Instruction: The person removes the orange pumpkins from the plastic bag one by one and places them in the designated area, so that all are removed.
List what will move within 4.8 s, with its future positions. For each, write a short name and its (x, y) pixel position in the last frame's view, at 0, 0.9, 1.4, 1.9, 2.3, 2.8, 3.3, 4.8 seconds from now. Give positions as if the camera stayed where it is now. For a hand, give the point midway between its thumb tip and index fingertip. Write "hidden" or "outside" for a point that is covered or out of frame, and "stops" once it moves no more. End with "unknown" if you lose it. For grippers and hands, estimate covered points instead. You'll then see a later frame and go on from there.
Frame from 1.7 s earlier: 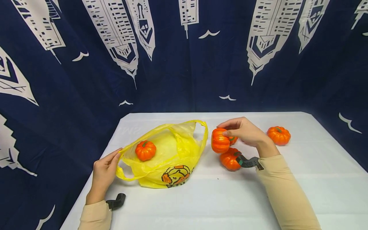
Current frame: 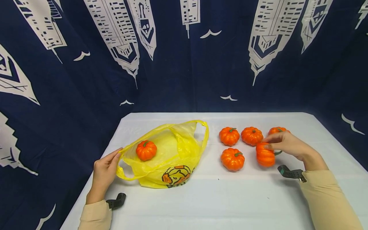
small orange pumpkin: (266, 155) (259, 157) (255, 158) (259, 158) stops
right hand: (266, 145) (254, 148) (251, 149) (256, 146) (252, 141) (230, 138) (201, 134) (159, 141)

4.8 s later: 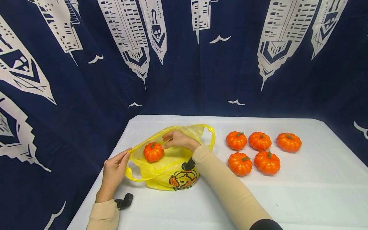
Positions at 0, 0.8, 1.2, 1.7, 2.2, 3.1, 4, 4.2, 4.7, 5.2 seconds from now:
small orange pumpkin: (154, 152) (153, 153) (154, 153) (161, 155) (166, 149) (200, 146) (249, 145) (257, 141) (278, 139) (288, 144)
right hand: (166, 143) (162, 150) (163, 150) (168, 151) (175, 146) (210, 144) (261, 143) (270, 142) (290, 139) (302, 145)

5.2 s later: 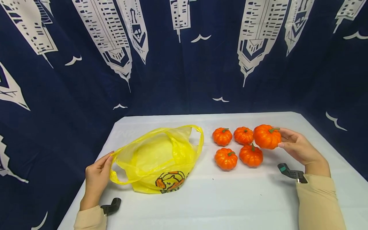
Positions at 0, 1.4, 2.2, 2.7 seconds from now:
small orange pumpkin: (267, 137) hidden (277, 154) (275, 155)

